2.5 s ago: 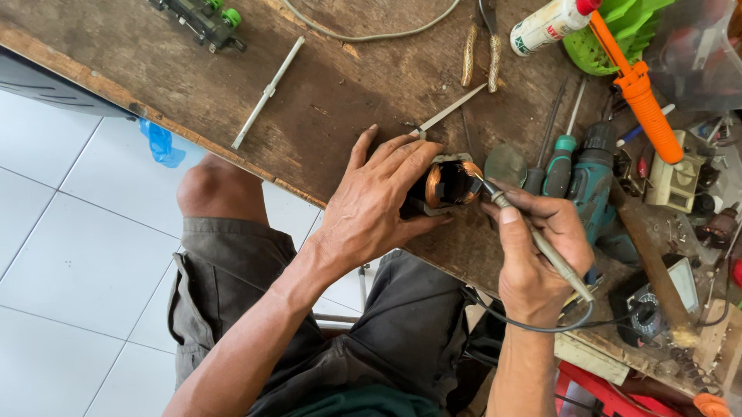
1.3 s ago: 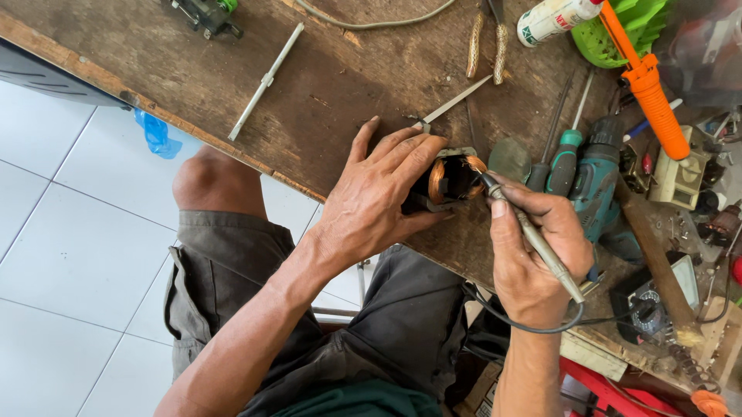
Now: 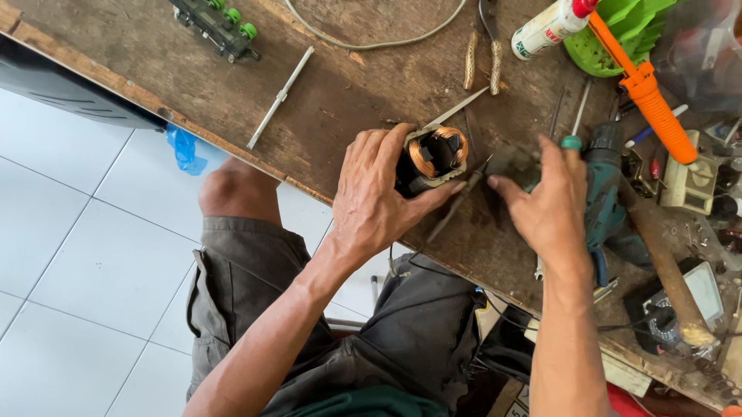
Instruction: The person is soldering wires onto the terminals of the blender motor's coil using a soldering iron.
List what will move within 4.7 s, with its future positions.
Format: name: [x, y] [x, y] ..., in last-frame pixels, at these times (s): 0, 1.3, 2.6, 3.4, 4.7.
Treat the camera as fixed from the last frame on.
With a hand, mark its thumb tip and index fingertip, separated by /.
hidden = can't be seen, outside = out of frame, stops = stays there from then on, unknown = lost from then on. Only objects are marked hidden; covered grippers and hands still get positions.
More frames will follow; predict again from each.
motor stator with copper coils: [434, 156] [428, 145] [425, 145] [440, 171] [456, 194]
round magnifying lens: [512, 166] [457, 168] [471, 172] [507, 155] [509, 154]
left hand: [459, 186]/[413, 130] [453, 179]/[402, 105] [454, 174]/[406, 107] [469, 218]/[423, 134] [469, 233]/[448, 161]
right hand: [492, 180]/[540, 134] [459, 198]/[459, 187] [477, 199]/[481, 191] [506, 179]/[528, 161] [489, 185]/[480, 165]

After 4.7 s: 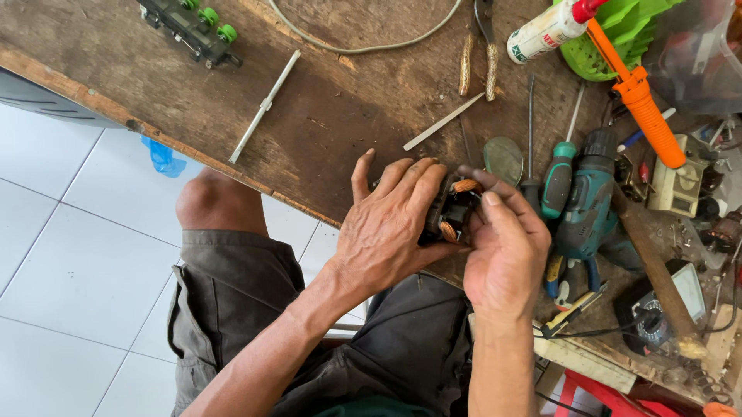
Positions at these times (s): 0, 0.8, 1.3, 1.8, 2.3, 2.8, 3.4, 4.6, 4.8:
left hand: [467, 248]/[445, 174] [453, 239]/[442, 180] [451, 249]/[442, 152] [452, 245]/[458, 197] [454, 243]/[464, 198] [455, 243]/[466, 201] [451, 243]/[468, 200] [452, 242]/[443, 169] [449, 247]/[442, 169]
right hand: [488, 199]/[478, 177] [477, 196]/[475, 172] [476, 204]/[479, 186] [473, 212]/[488, 189] [473, 211]/[482, 192] [474, 211]/[483, 193] [475, 211]/[484, 193] [478, 203]/[475, 191] [477, 204]/[477, 190]

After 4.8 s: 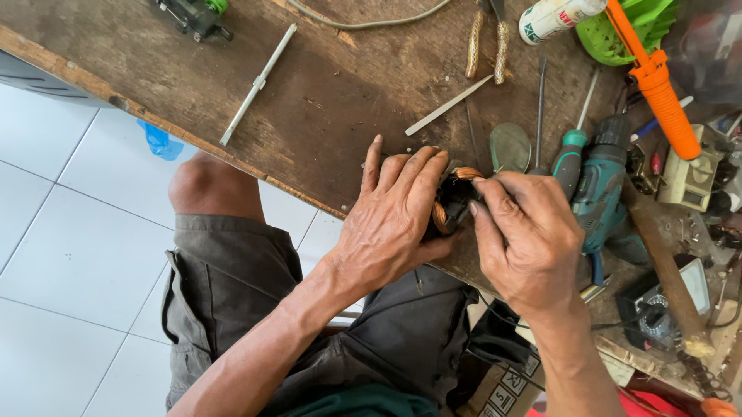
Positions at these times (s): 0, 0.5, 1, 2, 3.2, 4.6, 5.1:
grey corded soldering iron: hidden hidden hidden hidden [589, 250] [577, 200] [580, 201]
left hand: [448, 239]/[443, 157] [449, 242]/[444, 157] [447, 238]/[444, 157] [441, 242]/[450, 157] [464, 236]/[447, 160] [472, 232]/[449, 165] [467, 231]/[451, 169]
right hand: [479, 194]/[479, 180] [476, 190]/[476, 182] [480, 195]/[471, 185] [483, 180]/[474, 171] [585, 212]/[587, 201] [509, 187]/[511, 186] [511, 189]/[514, 183]

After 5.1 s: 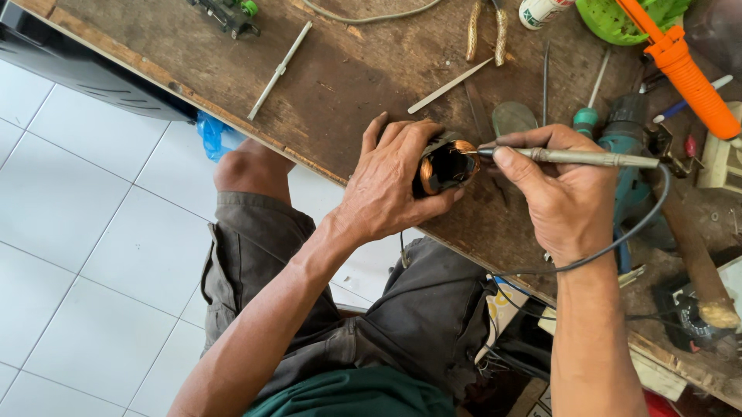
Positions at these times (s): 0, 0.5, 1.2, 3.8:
grey corded soldering iron: [566, 156] [561, 160] [560, 167] [540, 159]
left hand: [459, 193]/[442, 135] [458, 194]/[440, 135] [459, 198]/[441, 137] [456, 218]/[449, 143]
right hand: [499, 149]/[503, 146] [495, 152]/[498, 146] [491, 162]/[496, 154] [536, 161]/[540, 145]

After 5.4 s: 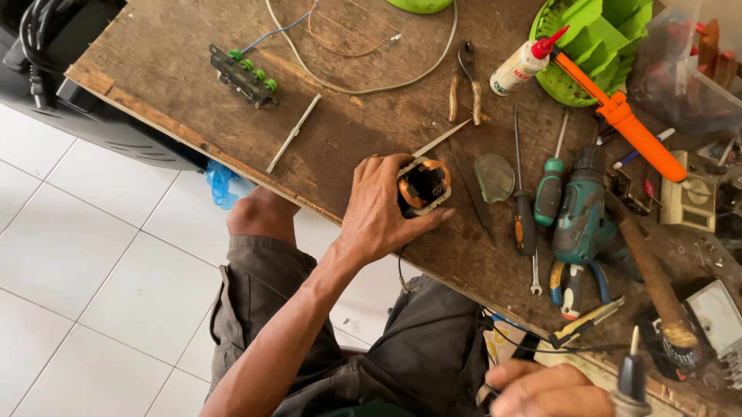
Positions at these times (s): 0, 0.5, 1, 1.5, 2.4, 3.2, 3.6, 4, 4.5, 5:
grey corded soldering iron: [631, 388] [532, 296] [481, 247] [468, 232] stops
left hand: [450, 215]/[413, 162] [445, 222]/[408, 148] [442, 218]/[404, 161] [440, 212]/[408, 155] [438, 215]/[409, 154] [444, 217]/[411, 164] [441, 218]/[409, 159] [450, 218]/[417, 175] [422, 177]/[401, 169] [420, 175]/[402, 170]
right hand: outside [508, 280]/[521, 266] [468, 216]/[487, 194] [461, 206]/[470, 190] [468, 212]/[481, 194] stops

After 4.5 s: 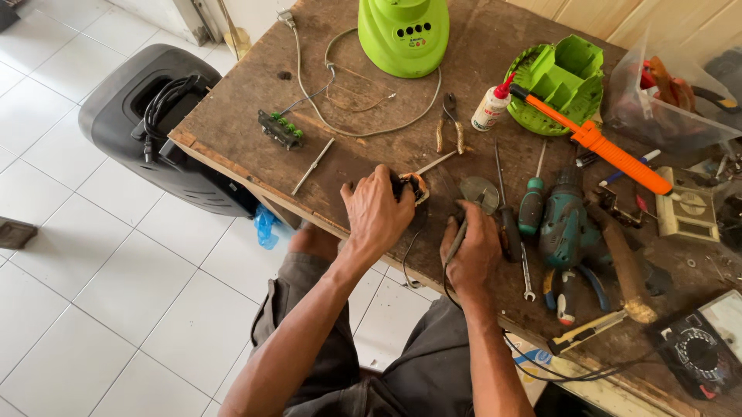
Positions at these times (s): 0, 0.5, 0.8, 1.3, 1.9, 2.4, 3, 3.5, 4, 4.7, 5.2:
motor stator with copper coils: [409, 190] [409, 190] [410, 190] [409, 190] [408, 195] [410, 194] [398, 198] [361, 147] [378, 172] [387, 187] [386, 185]
grey corded soldering iron: [458, 237] [457, 238] [457, 236] [459, 240] hidden hidden hidden [468, 247] [464, 243] [455, 181] [442, 177]
left hand: [409, 192]/[392, 187] [406, 190]/[393, 187] [406, 193]/[391, 187] [407, 192]/[393, 187] [400, 194]/[390, 200] [402, 191]/[393, 198] [412, 208]/[389, 187] [336, 142]/[369, 138] [388, 190]/[365, 152] [403, 210]/[376, 170] [402, 209]/[379, 170]

